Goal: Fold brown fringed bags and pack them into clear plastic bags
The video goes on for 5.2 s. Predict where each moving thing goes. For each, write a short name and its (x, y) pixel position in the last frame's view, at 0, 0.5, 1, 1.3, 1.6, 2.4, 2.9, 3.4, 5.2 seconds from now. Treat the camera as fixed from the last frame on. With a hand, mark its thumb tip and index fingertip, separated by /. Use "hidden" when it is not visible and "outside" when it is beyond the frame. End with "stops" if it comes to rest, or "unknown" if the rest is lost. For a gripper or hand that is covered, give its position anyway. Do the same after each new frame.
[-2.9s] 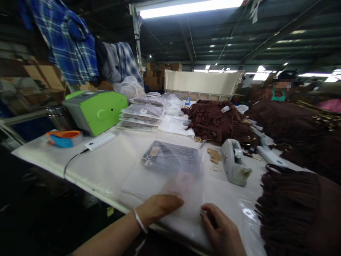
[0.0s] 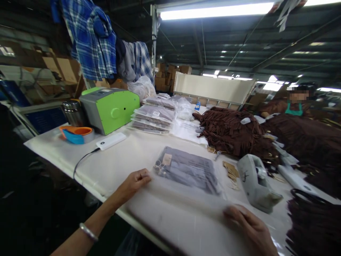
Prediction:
left hand: (150, 177)/(149, 183) (156, 163)/(153, 165) (169, 173)/(171, 168) (194, 206)/(198, 183) (191, 200)/(196, 182) (189, 198)/(195, 183) (196, 206)/(197, 183) (194, 207)/(196, 183) (188, 198)/(193, 185)
right hand: (231, 210)/(227, 211) (219, 188)/(222, 196) (218, 185)/(221, 193) (222, 188)/(224, 194) (293, 198)/(290, 198) (284, 197)/(284, 205) (232, 191)/(234, 197) (205, 180)/(201, 175) (275, 193)/(273, 200)

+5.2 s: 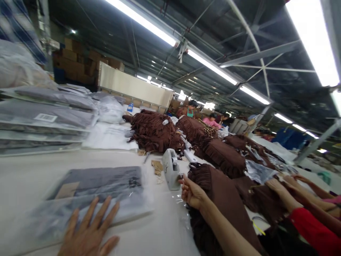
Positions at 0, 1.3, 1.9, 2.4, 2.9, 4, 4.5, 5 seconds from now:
left hand: (110, 232)/(117, 209) (120, 239)/(119, 206) (118, 241)/(117, 207) (123, 242)/(121, 206) (120, 246)/(122, 205) (54, 228)/(58, 205) (58, 228)/(55, 207) (54, 228)/(55, 207)

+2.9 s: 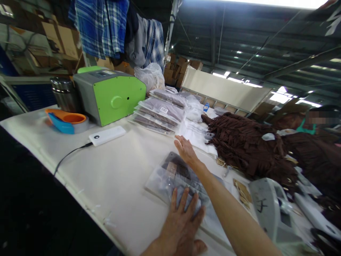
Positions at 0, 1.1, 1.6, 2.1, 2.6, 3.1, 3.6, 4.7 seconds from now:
clear plastic bag with folded fringed bag inside: (189, 191) (189, 191) (189, 191) (189, 191) (189, 191) (189, 191) (189, 191) (186, 154)
left hand: (201, 247)/(206, 208) (165, 188)/(166, 173) (165, 189)/(165, 173) (165, 189)/(165, 173) (163, 188)/(163, 170) (164, 189)/(163, 170) (155, 174)/(153, 160) (168, 173)/(176, 154)
right hand: (173, 144)/(172, 139) (304, 225)/(292, 228) unknown

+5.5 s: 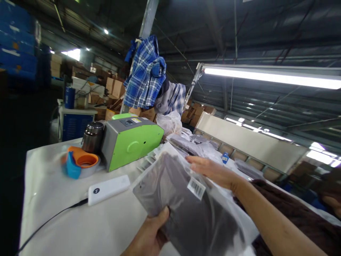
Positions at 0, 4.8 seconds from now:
clear plastic bag with folded fringed bag inside: (192, 206) (182, 153)

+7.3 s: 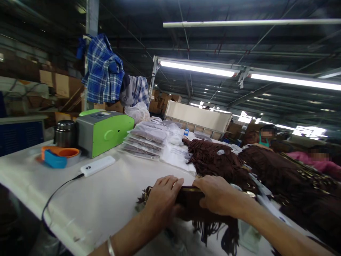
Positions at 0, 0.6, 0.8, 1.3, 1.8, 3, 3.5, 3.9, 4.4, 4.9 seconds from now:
brown fringed bag with wrist strap and tag: (192, 203) (197, 206) (188, 170) (174, 203) (174, 216) (176, 220) (169, 219) (168, 217) (170, 214) (170, 214)
left hand: (182, 207)/(183, 184) (157, 186)/(161, 184) (158, 156)/(162, 156) (142, 206)/(146, 207) (121, 226)/(132, 213) unknown
right hand: (206, 199)/(199, 193) (217, 199)/(209, 192) (207, 171)/(201, 164) (204, 221)/(193, 214) (200, 239)/(193, 230) (148, 228)/(148, 207) (134, 218)/(128, 203) (138, 215)/(126, 207) (145, 200)/(139, 187) (139, 206)/(136, 208)

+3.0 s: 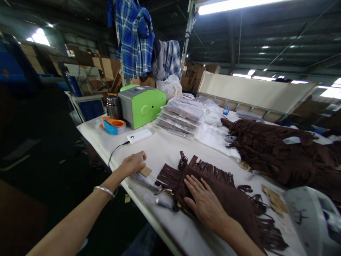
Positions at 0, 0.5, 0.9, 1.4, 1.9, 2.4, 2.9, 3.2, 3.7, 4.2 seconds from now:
brown fringed bag with wrist strap and tag: (216, 203) (207, 199) (206, 197) (209, 195) (208, 194) (210, 196) (207, 198) (206, 195) (208, 199) (206, 196)
right hand: (184, 198)/(184, 180) (171, 186)/(165, 171) (174, 184)/(164, 174) (180, 173)/(174, 160) (175, 177)/(172, 178) (168, 182)/(165, 182) (170, 165)/(168, 163) (180, 153)/(177, 150) (191, 153)/(190, 148) (183, 158)/(185, 157)

